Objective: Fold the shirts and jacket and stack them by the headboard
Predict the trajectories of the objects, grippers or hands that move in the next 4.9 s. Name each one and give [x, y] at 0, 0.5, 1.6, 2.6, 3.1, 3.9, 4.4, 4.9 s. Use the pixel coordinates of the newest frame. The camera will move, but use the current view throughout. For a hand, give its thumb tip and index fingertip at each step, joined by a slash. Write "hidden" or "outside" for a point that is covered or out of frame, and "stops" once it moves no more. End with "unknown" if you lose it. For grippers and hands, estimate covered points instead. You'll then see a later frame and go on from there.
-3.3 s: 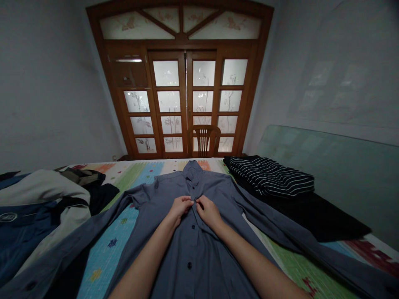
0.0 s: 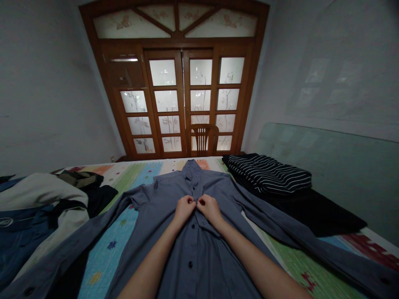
gray-blue button-up shirt: [194, 233] [194, 234] [194, 232] [195, 233] [195, 233] [203, 233] stops
left hand: [193, 203]/[194, 205] [193, 203]/[190, 207] [191, 203]/[194, 202] [192, 221]/[193, 223] [191, 230]/[192, 229] [201, 223]/[200, 225] [205, 221]/[200, 228] [201, 221]/[200, 227]
right hand: [199, 202]/[197, 205] [199, 203]/[196, 205] [200, 204]/[194, 202] [196, 220]/[194, 219] [206, 216]/[206, 216] [207, 215]/[205, 219] [207, 217]/[206, 224] [204, 225]/[202, 222]

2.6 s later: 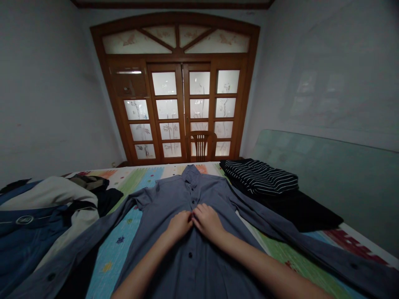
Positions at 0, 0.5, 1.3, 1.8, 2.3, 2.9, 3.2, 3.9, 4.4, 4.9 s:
left hand: [191, 219]/[192, 221] [191, 227]/[192, 226] [199, 220]/[199, 222] [203, 218]/[198, 224] [200, 219]/[198, 224] [194, 215]/[194, 222] [196, 222]/[194, 224] [198, 220]/[196, 220] [199, 219]/[196, 222] [200, 248]/[201, 247]
right hand: [195, 218]/[193, 217] [204, 214]/[204, 215] [205, 213]/[203, 217] [205, 214]/[204, 220] [202, 222]/[201, 220] [201, 222]/[198, 222] [201, 223]/[198, 220] [203, 220]/[199, 220] [201, 218]/[199, 219] [209, 246]/[204, 245]

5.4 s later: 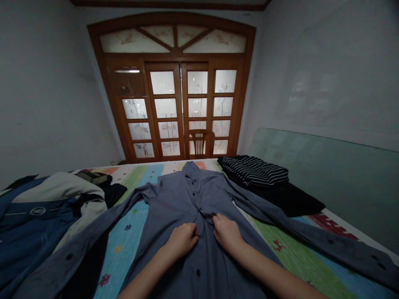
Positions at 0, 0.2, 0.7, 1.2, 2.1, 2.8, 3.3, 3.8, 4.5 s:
left hand: [194, 238]/[197, 238] [198, 237]/[200, 238] [207, 229]/[201, 233] [207, 230]/[205, 233] [206, 232]/[207, 238] [205, 237]/[207, 240] [206, 235]/[207, 237] [207, 230]/[205, 237] [208, 231]/[208, 239]
right hand: [219, 227]/[213, 224] [217, 224]/[212, 226] [211, 232]/[208, 232] [210, 233]/[205, 237] [211, 238]/[208, 240] [216, 231]/[210, 233] [214, 238]/[207, 240] [214, 236]/[206, 239] [212, 233]/[206, 236]

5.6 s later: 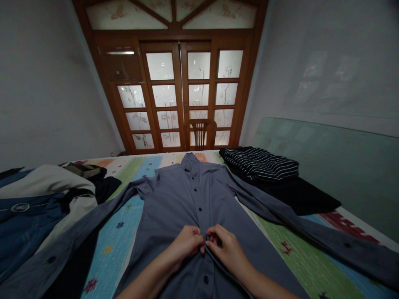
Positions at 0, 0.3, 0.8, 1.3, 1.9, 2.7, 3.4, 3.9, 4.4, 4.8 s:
left hand: [201, 243]/[202, 244] [201, 242]/[200, 241] [200, 242]/[201, 244] [201, 242]/[201, 241] [202, 235]/[200, 245] [205, 285]/[205, 281] [218, 281]/[211, 284] [223, 283]/[211, 285] [221, 280]/[211, 285] [218, 279]/[211, 287]
right hand: [210, 243]/[205, 238] [210, 242]/[205, 239] [210, 242]/[205, 241] [212, 238]/[208, 244] [215, 233]/[210, 237] [232, 276]/[226, 272] [226, 282]/[226, 283] [223, 286]/[219, 297] [224, 280]/[220, 291] [215, 287]/[216, 284]

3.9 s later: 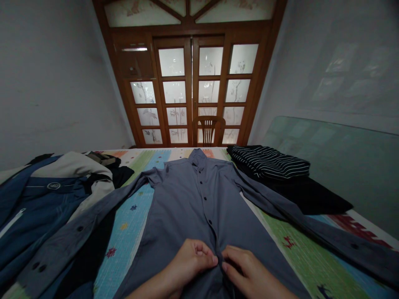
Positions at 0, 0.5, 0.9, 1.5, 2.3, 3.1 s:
left hand: [225, 261]/[213, 263] [222, 259]/[213, 263] [220, 258]/[213, 265] [215, 259]/[212, 262] [212, 251]/[209, 263] [206, 265]/[207, 262]
right hand: [224, 265]/[220, 274] [226, 261]/[220, 270] [217, 265]/[218, 264] [219, 264]/[216, 261] [221, 269]/[214, 265] [219, 270]/[211, 264]

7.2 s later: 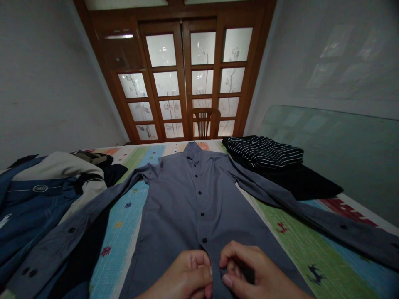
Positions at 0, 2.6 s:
left hand: [223, 270]/[212, 275] outside
right hand: [224, 280]/[221, 274] [236, 278]/[228, 287]

